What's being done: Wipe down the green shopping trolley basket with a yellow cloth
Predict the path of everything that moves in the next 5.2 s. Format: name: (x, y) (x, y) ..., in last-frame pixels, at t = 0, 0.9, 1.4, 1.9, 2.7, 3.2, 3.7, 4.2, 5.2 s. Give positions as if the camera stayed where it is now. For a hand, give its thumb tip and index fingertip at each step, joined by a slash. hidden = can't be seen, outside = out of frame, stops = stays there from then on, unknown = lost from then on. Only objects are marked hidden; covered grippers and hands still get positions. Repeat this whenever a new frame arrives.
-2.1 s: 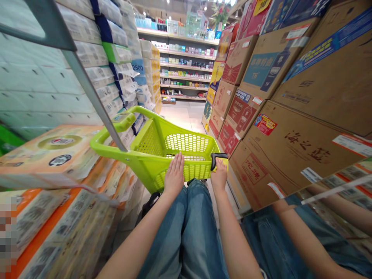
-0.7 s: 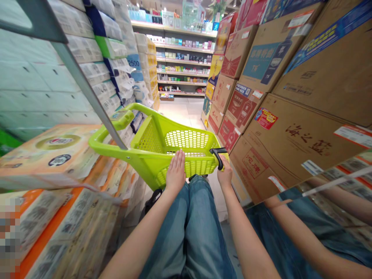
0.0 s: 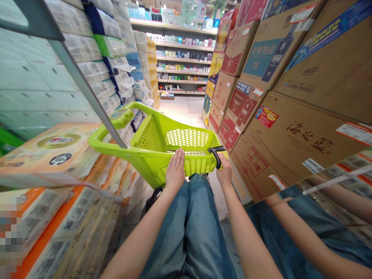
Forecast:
yellow cloth with dark edge: (219, 155) (221, 156) (206, 155) (194, 154) (194, 154) (221, 155) (197, 155) (200, 156) (194, 155)
right hand: (219, 167)/(215, 152) (215, 167)/(214, 152) (208, 169)/(202, 153) (194, 168)/(191, 152) (193, 168)/(190, 152) (218, 168)/(216, 153) (198, 169)/(192, 153) (198, 168)/(196, 152) (199, 170)/(191, 153)

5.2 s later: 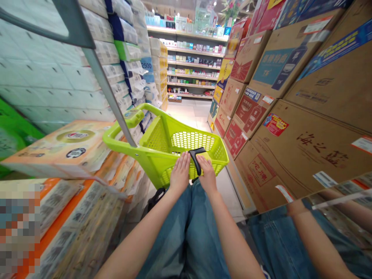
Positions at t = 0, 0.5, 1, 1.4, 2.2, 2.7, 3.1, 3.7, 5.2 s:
yellow cloth with dark edge: (200, 158) (210, 158) (226, 161) (198, 158) (198, 158) (227, 161) (199, 158) (210, 159) (214, 160)
right hand: (204, 174)/(197, 157) (206, 171)/(205, 155) (223, 172)/(221, 158) (195, 172)/(192, 155) (195, 173)/(192, 156) (225, 174)/(223, 159) (199, 171)/(193, 156) (206, 172)/(205, 156) (210, 173)/(208, 157)

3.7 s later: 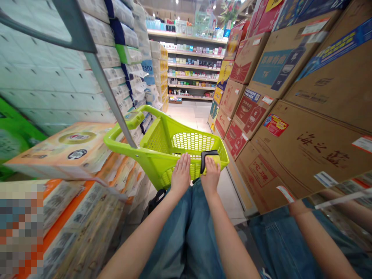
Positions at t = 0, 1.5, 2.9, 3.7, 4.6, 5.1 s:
yellow cloth with dark edge: (210, 160) (214, 161) (228, 160) (228, 161) (221, 161) (221, 161)
right hand: (207, 173)/(205, 157) (210, 174)/(208, 158) (223, 171)/(222, 157) (224, 171)/(223, 158) (216, 173)/(214, 157) (222, 173)/(218, 159)

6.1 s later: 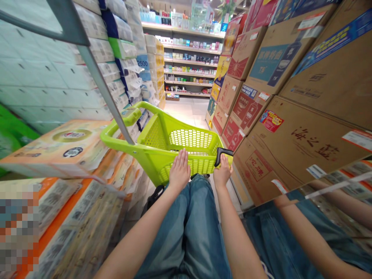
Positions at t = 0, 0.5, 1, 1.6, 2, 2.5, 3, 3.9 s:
yellow cloth with dark edge: (224, 157) (213, 156) (196, 154) (201, 155) (214, 156) (195, 155) (206, 155) (222, 154)
right hand: (218, 168)/(219, 154) (214, 168)/(210, 154) (195, 167)/(191, 152) (199, 166)/(197, 151) (215, 168)/(211, 154) (193, 167)/(189, 152) (207, 167)/(206, 152) (224, 161)/(220, 155)

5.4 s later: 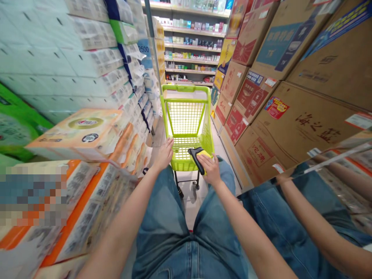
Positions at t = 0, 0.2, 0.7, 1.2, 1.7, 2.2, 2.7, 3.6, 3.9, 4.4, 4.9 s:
yellow cloth with dark edge: (201, 158) (213, 158) (212, 157) (202, 158) (217, 155) (191, 160) (196, 158) (188, 160) (214, 155) (190, 160) (206, 156)
left hand: (172, 150)/(176, 140) (177, 153)/(180, 143) (177, 154)/(180, 144) (179, 172)/(182, 158) (176, 173)/(180, 158) (176, 173)/(180, 158) (176, 174)/(180, 158) (177, 174)/(180, 158) stops
right hand: (202, 170)/(196, 157) (217, 170)/(209, 158) (216, 170)/(209, 158) (199, 172)/(194, 157) (216, 171)/(212, 155) (194, 175)/(186, 160) (195, 172)/(190, 157) (188, 174)/(181, 159) (215, 170)/(209, 154) (191, 175)/(183, 160) (204, 171)/(199, 155)

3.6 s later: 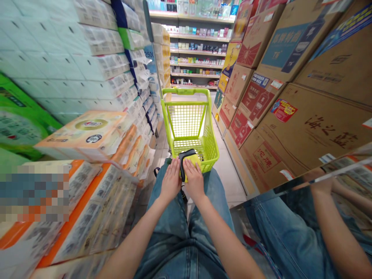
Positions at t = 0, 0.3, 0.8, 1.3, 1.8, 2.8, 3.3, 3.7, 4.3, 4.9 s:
yellow cloth with dark edge: (189, 162) (217, 158) (191, 162) (208, 159) (214, 159) (210, 159) (210, 159) (191, 162) (217, 157) (209, 160)
right hand: (189, 177)/(182, 162) (217, 174)/(211, 157) (192, 178)/(184, 163) (205, 175)/(201, 158) (217, 173)/(209, 158) (207, 174)/(202, 158) (211, 174)/(205, 159) (192, 177)/(187, 161) (215, 170)/(210, 156) (209, 172)/(202, 160)

